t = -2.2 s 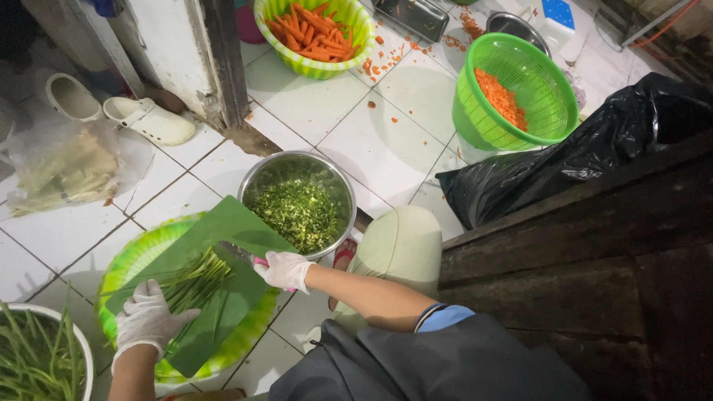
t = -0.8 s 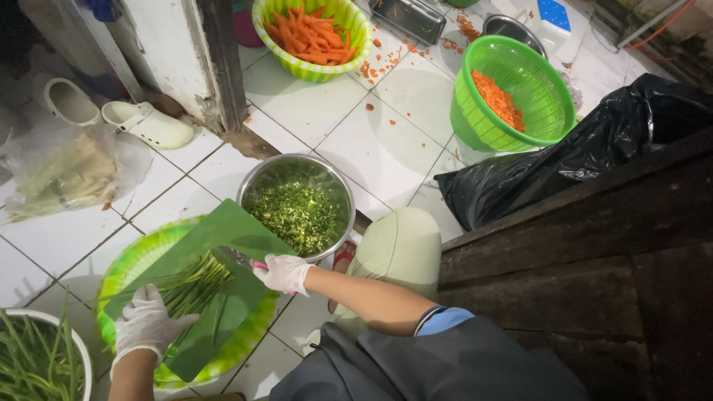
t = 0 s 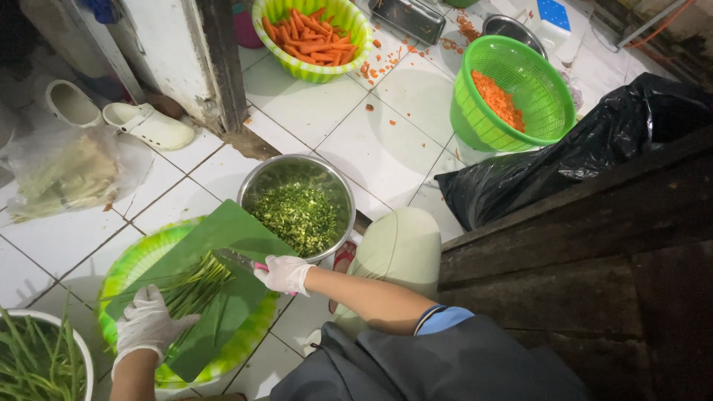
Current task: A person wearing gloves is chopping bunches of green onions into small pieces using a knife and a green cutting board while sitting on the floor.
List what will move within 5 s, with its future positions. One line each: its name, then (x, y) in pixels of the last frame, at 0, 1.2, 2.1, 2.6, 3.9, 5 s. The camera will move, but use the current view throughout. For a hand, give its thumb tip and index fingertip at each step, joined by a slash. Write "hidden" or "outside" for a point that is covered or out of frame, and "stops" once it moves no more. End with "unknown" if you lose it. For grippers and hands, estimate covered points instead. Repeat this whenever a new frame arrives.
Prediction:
pink-handled knife: (244, 262) (244, 264) (244, 264) (244, 262) (246, 262) (252, 245)
left hand: (198, 318)/(148, 287) (199, 319)/(147, 289) (200, 320)/(150, 290) (201, 320)/(150, 290) (203, 318)/(153, 289) (201, 308)/(160, 278)
right hand: (260, 273)/(275, 279) (260, 276)/(276, 281) (260, 275)/(276, 280) (259, 274)/(274, 278) (261, 273)/(277, 279) (262, 257)/(271, 259)

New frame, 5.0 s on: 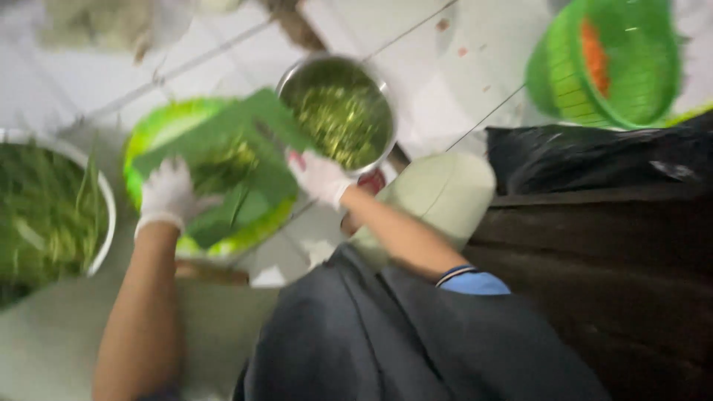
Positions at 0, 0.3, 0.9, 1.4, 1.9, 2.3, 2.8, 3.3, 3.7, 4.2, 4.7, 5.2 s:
pink-handled knife: (281, 146) (289, 152) (268, 149) (271, 150) (271, 148) (262, 168) (257, 150) (259, 169) (260, 169) (259, 172) (323, 138) (304, 139)
bunch of green onions: (217, 170) (225, 167) (200, 180) (203, 180) (208, 171) (197, 175) (199, 177) (198, 176) (197, 175) (200, 179) (197, 187) (195, 192)
left hand: (218, 198)/(178, 158) (217, 161)/(199, 148) (239, 151)/(238, 151) (224, 155)/(228, 151) (236, 151)/(230, 147) (236, 146)/(230, 146) (234, 145)/(228, 150) (234, 145)/(230, 152) (234, 144)/(231, 151) (234, 152)/(228, 157) stops
right hand: (290, 161)/(297, 166) (301, 178)/(301, 172) (248, 183)/(267, 177) (254, 179)/(271, 172) (262, 170)/(273, 171) (269, 184)/(281, 187) (255, 178)/(264, 176) (266, 181)/(276, 186) (266, 182)/(275, 186) (267, 187)/(278, 191) (321, 156)/(323, 160) (301, 156)/(300, 172)

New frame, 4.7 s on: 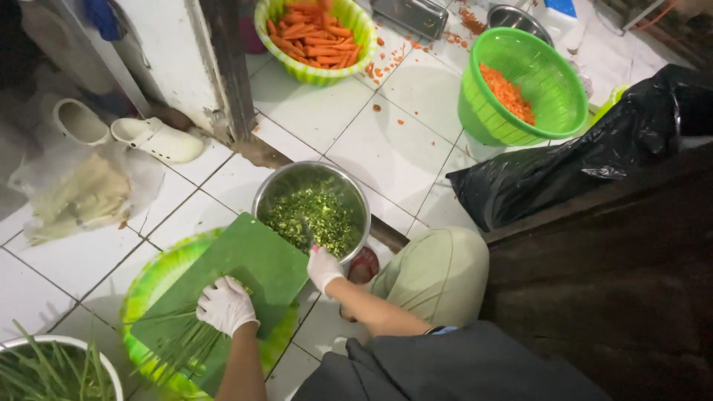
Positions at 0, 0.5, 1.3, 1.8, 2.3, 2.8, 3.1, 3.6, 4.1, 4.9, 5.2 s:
pink-handled knife: (310, 237) (293, 245) (267, 260) (296, 246) (296, 216) (301, 226) (299, 227) (298, 226) (298, 232) (290, 235) (288, 238)
left hand: (228, 278)/(221, 286) (225, 278)/(222, 286) (224, 284)/(219, 290) (221, 281)/(212, 286) (221, 294)/(194, 283) (170, 325)/(148, 322) (206, 327)/(177, 312) (206, 323)/(176, 314) (207, 322)/(175, 312) (212, 330)/(174, 319) (213, 334)/(174, 325)
right hand: (312, 255)/(315, 257) (293, 262)/(296, 276) (280, 277)/(285, 276) (299, 268)/(302, 266) (303, 229)/(305, 238) (304, 236)/(306, 245) (304, 238)/(307, 248) (305, 241)/(312, 250) (306, 248)/(315, 255) (300, 251)/(308, 259) (297, 255)/(305, 263)

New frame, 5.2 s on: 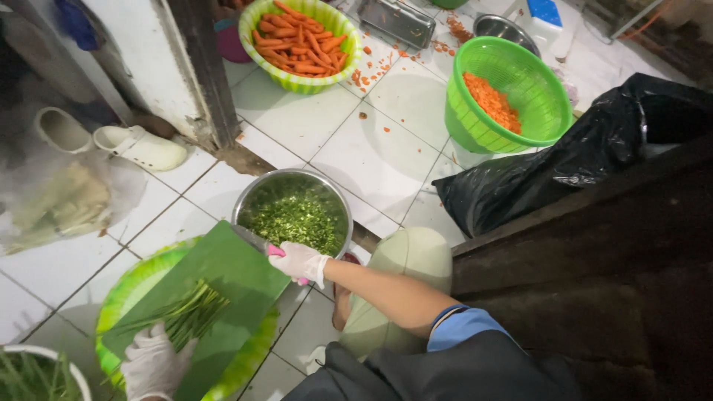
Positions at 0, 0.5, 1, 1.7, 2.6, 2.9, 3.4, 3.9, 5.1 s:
left hand: (192, 342)/(152, 333) (204, 350)/(153, 319) (205, 356)/(149, 314) (211, 357)/(154, 315) (219, 355)/(167, 305) (226, 350)/(171, 305) (225, 349)/(172, 304) (223, 348)/(174, 301) (229, 340)/(184, 297)
right hand: (274, 263)/(283, 271) (280, 267)/(291, 273) stops

